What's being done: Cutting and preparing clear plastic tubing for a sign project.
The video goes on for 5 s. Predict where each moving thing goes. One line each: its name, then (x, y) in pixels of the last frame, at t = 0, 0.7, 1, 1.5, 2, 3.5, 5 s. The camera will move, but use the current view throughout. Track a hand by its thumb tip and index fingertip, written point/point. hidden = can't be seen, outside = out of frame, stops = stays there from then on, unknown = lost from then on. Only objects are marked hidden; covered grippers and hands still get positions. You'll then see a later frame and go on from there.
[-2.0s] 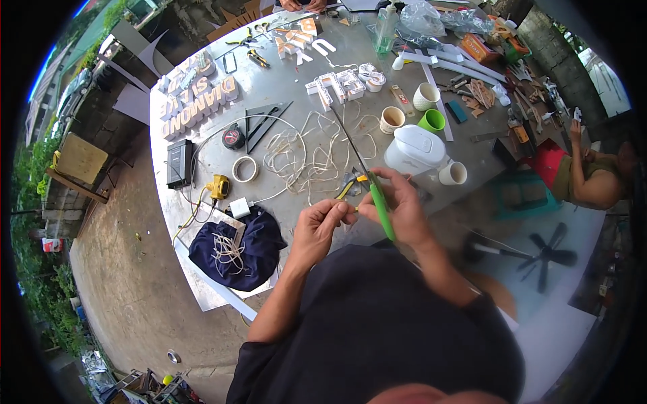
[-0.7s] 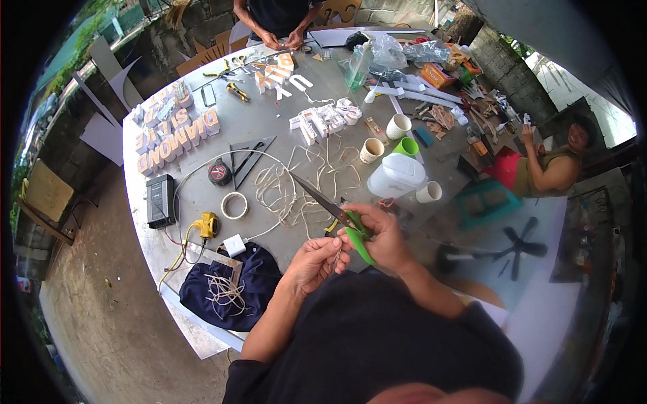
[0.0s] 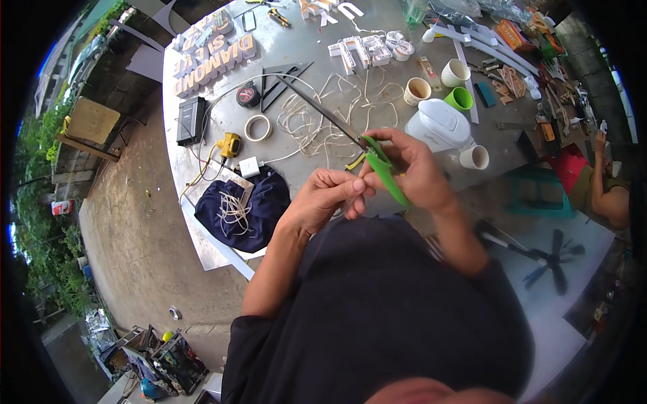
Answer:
green-handled scissors: (362, 144) (383, 73) (377, 69) (349, 102) (343, 119) (381, 164) (406, 177)
thin clear plastic tubing: (352, 200) (373, 123) (370, 120) hidden hidden (308, 117) (326, 145)
left hand: (361, 181)/(369, 189) (372, 134)/(373, 117) (368, 130)/(368, 115) (356, 147)/(358, 130) (348, 161)/(353, 147) (301, 108)/(315, 103) (313, 139)/(317, 133)
right hand: (367, 177)/(363, 135) (388, 108)/(384, 65) (383, 99)/(379, 65) (369, 127)/(361, 95) (364, 144)/(356, 104) (397, 177)/(399, 175) (318, 155)/(324, 121)

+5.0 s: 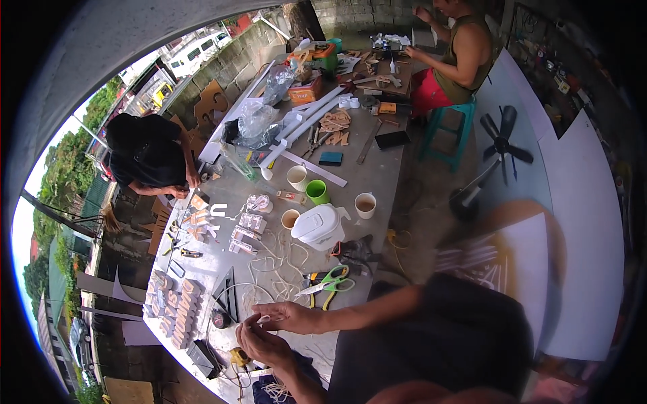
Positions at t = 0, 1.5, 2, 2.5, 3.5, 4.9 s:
thin clear plastic tubing: (263, 319) (228, 318) (239, 310) (242, 304) (233, 316) (246, 351)
left hand: (250, 325)/(250, 319) (212, 315)/(217, 311) (228, 307)/(231, 303) (228, 300)/(230, 297) (224, 310)/(228, 301) (218, 357)/(211, 336)
right hand: (266, 327)/(254, 307) (256, 316)/(254, 314) (255, 313)/(256, 309) (255, 306)/(253, 302) (263, 306)/(257, 312) (269, 350)/(267, 353)

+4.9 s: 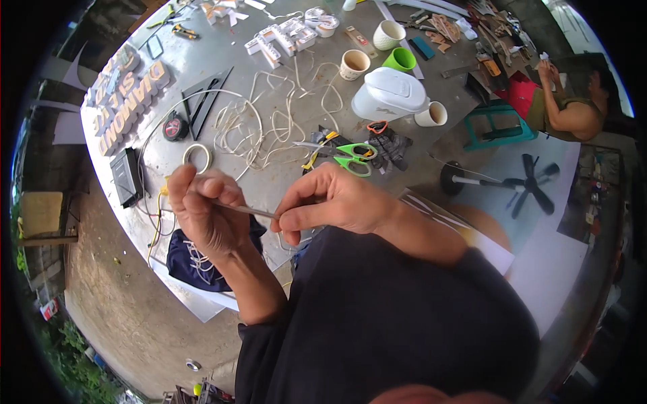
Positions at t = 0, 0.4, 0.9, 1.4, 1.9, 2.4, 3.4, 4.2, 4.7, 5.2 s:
thin clear plastic tubing: (246, 210) (259, 210) (299, 223) (357, 217) (384, 193) (387, 198) (385, 213) (363, 204) (368, 182) (312, 163)
left hand: (181, 204)/(184, 153) (228, 232)/(230, 203) (269, 234)/(254, 221) (363, 254)/(316, 205) (405, 255)/(370, 189) (393, 295)/(364, 202) (377, 338)/(342, 247) (345, 312)/(295, 234) (362, 289)/(315, 202) (312, 167)/(267, 143)
right hand: (289, 225)/(277, 226) (289, 220)/(279, 217) (327, 219)/(318, 216) (368, 208)/(359, 200) (380, 197)/(374, 182) (384, 201)/(376, 185) (386, 212)/(377, 185) (365, 202)/(357, 178) (367, 186)/(361, 163) (323, 183)/(313, 148)

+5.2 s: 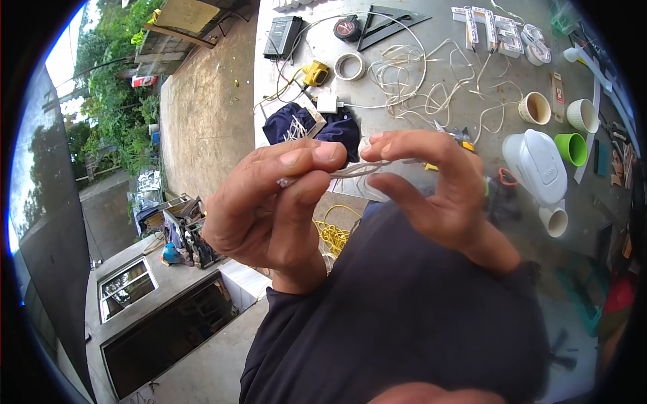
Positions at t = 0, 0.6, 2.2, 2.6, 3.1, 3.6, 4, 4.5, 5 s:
thin clear plastic tubing: (352, 171) (346, 133) (262, 148) (231, 147) (224, 169) (219, 149) (222, 152) (223, 143) (206, 129)
left hand: (311, 184)/(291, 148) (324, 109)/(319, 105) (168, 102)/(186, 87) (125, 139)/(126, 117) (139, 141)/(136, 115) (136, 127)/(135, 110) (144, 130)/(142, 110) (150, 125)/(149, 110) (120, 125)/(126, 109)
right hand: (374, 184)/(382, 154) (366, 148)/(374, 133) (308, 188)/(314, 184) (321, 174)/(325, 164) (301, 214)/(298, 209) (317, 179)/(308, 173) (300, 202)/(299, 189) (296, 176)/(300, 169) (286, 160)/(287, 148)

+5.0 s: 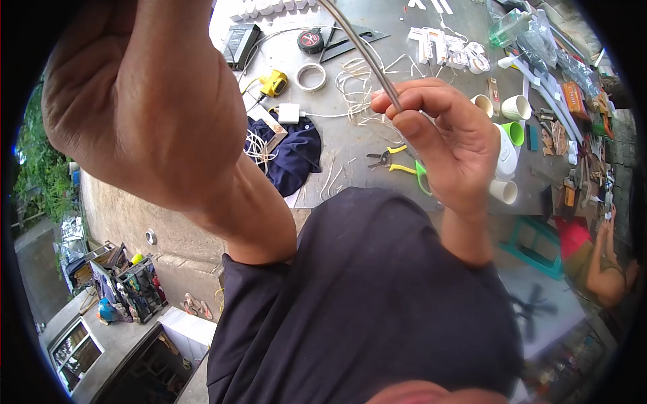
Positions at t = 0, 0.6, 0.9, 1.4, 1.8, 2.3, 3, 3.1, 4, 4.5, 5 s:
thin clear plastic tubing: (359, 45) (356, 35) (340, 26) (328, 27) (318, 33) (293, 43) (306, 96) (324, 111) (371, 175) (389, 188) (402, 180)
right hand: (392, 119)/(394, 107) (404, 115)/(404, 102) (402, 116)/(400, 105) (396, 116)/(403, 110) (394, 111)/(432, 89) (379, 103)/(371, 87) (380, 103)/(374, 73) (377, 112)/(370, 83) (383, 186)/(382, 167) (404, 194)/(397, 177) (423, 177)/(434, 166)

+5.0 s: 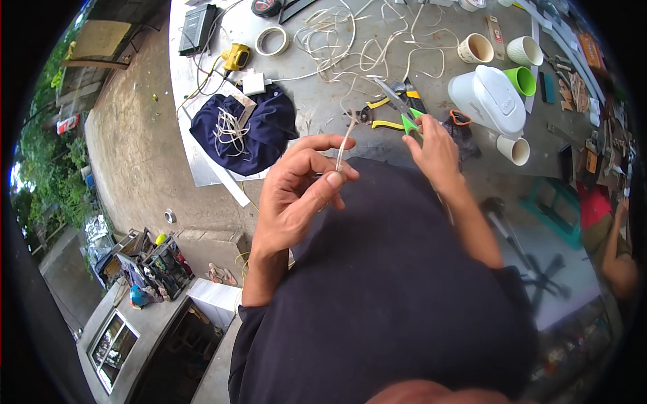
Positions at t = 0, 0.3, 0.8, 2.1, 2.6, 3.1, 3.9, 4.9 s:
green-handled scissors: (403, 109) (408, 110) (411, 110) (393, 188) (379, 201) (366, 191) (362, 190) (354, 177)
thin clear plastic tubing: (341, 157) (323, 156) (288, 150) (292, 122) (304, 155) (315, 165) (322, 165) (297, 194)
left hand: (339, 173)/(341, 180) (322, 170)/(321, 178) (284, 171)/(283, 180) (279, 144)/(278, 152) (291, 172)/(283, 179) (289, 187)/(302, 192) (301, 186)/(320, 192) (306, 166)/(310, 180)
right hand: (408, 136)/(420, 122) (416, 134)/(423, 118) (425, 133)/(431, 111) (411, 268)/(407, 170) (416, 290)/(391, 194) (409, 284)/(374, 182) (412, 287)/(366, 170) (404, 268)/(360, 169)

